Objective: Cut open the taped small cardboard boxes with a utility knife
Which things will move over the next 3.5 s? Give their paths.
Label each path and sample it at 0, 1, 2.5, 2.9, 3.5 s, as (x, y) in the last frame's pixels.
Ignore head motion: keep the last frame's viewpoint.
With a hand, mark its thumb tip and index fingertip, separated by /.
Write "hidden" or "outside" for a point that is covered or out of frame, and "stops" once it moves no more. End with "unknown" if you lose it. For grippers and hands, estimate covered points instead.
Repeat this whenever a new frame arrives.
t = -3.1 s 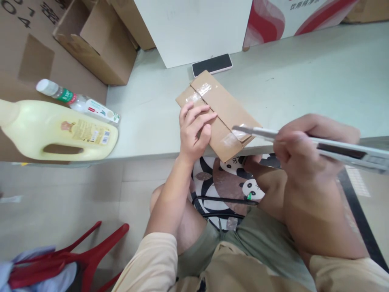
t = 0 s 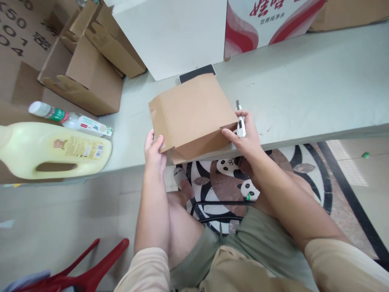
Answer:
white utility knife: (241, 123) (266, 117) (249, 118) (256, 115) (253, 118)
small taped cardboard box: (193, 118) (193, 128) (189, 113) (191, 111) (194, 109)
right hand: (223, 131)/(233, 116) (255, 110)/(258, 111) (232, 122)/(241, 112) (242, 117)/(249, 108) (239, 121)/(243, 109)

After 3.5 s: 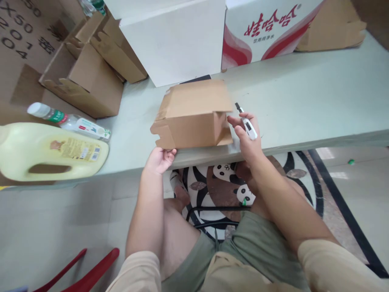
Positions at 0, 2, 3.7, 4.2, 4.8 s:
white utility knife: (247, 125) (265, 125) (275, 105) (134, 98) (82, 88)
small taped cardboard box: (193, 115) (199, 131) (316, 29) stops
left hand: (169, 145)/(169, 142) (156, 137)/(160, 135) (165, 140)/(171, 142) (123, 151)/(134, 150) (115, 145)/(124, 146)
right hand: (235, 127)/(239, 117) (245, 118)/(251, 117) (264, 98)/(259, 104) (134, 106)/(132, 105) (80, 93)/(89, 91)

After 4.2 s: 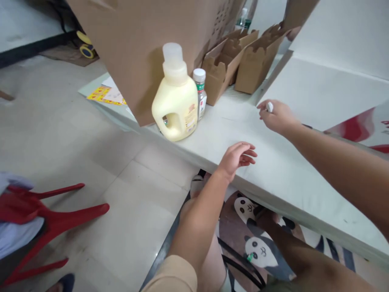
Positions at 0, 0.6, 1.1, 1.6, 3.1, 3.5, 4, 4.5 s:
white utility knife: (269, 107) (229, 73) (245, 74) (292, 157) hidden (387, 214) (356, 205) (381, 209)
small taped cardboard box: (220, 73) (220, 73) (225, 81) (263, 126) (314, 177) (293, 176) (277, 158) (297, 146)
left hand: (250, 145)/(253, 149) (242, 135)/(246, 140) (243, 135)/(245, 140) (233, 134)/(233, 131) (302, 156)/(297, 148) (301, 154)/(287, 135) (269, 136)/(264, 132) (280, 149)/(272, 162)
right hand: (262, 113)/(256, 109) (227, 76)/(226, 77) (242, 84)/(234, 82) (285, 159)/(277, 145) unknown

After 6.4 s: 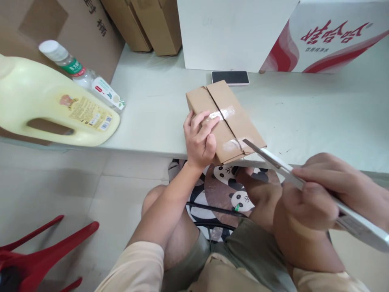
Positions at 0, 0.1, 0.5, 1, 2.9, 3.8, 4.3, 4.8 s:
white utility knife: (303, 185) (307, 190) (290, 183) hidden hidden hidden (266, 131) (266, 131)
small taped cardboard box: (226, 122) (225, 122) (227, 122) (216, 118) (227, 135) (238, 128) outside outside
left hand: (210, 135)/(220, 120) (210, 134)/(220, 120) (212, 133)/(222, 120) (198, 130)/(206, 116) (188, 121)/(187, 125) (187, 139)/(197, 126) (191, 123)/(191, 111) (201, 124)/(202, 120)

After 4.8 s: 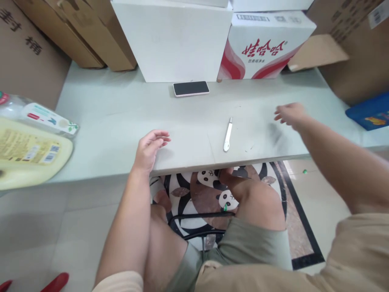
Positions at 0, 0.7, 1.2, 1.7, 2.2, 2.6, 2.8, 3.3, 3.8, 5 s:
white utility knife: (228, 135) (178, 120) (59, 35) (65, 47) (236, 159) (246, 145) (252, 148) (234, 160) (237, 165) (244, 137)
small taped cardboard box: (103, 34) (103, 34) (89, 27) (90, 36) (195, 141) (189, 141) (193, 143) (168, 102) (198, 119) (197, 138)
left hand: (164, 140)/(166, 135) (124, 156)/(135, 150) (120, 143)/(132, 141) (107, 139)/(113, 138) (134, 141)/(142, 127) (154, 131)/(147, 118) (158, 131)/(159, 119) (135, 130)/(150, 130) (184, 148)/(183, 152) (191, 163)/(201, 145)
right hand: (273, 101)/(276, 109) (192, 125)/(192, 128) (86, 50)/(92, 52) (89, 58)/(103, 60) (220, 145)/(218, 133) (224, 143)/(217, 138) (231, 151)/(220, 147) (213, 157)/(200, 139) (221, 155)/(211, 137) (252, 146)/(244, 124)

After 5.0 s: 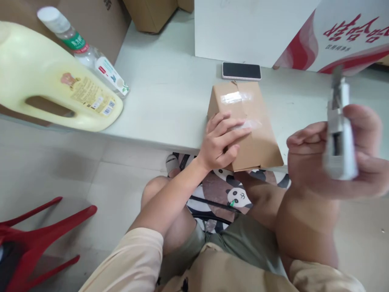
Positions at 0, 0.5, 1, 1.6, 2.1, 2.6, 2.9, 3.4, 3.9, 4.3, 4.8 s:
white utility knife: (339, 130) (306, 124) (281, 120) (283, 129) (300, 150) (307, 163) (298, 156) (299, 158) (320, 168) (320, 162) (293, 152)
left hand: (237, 147)/(252, 132) (240, 146)/(253, 130) (240, 148)/(251, 131) (240, 147)/(248, 129) stops

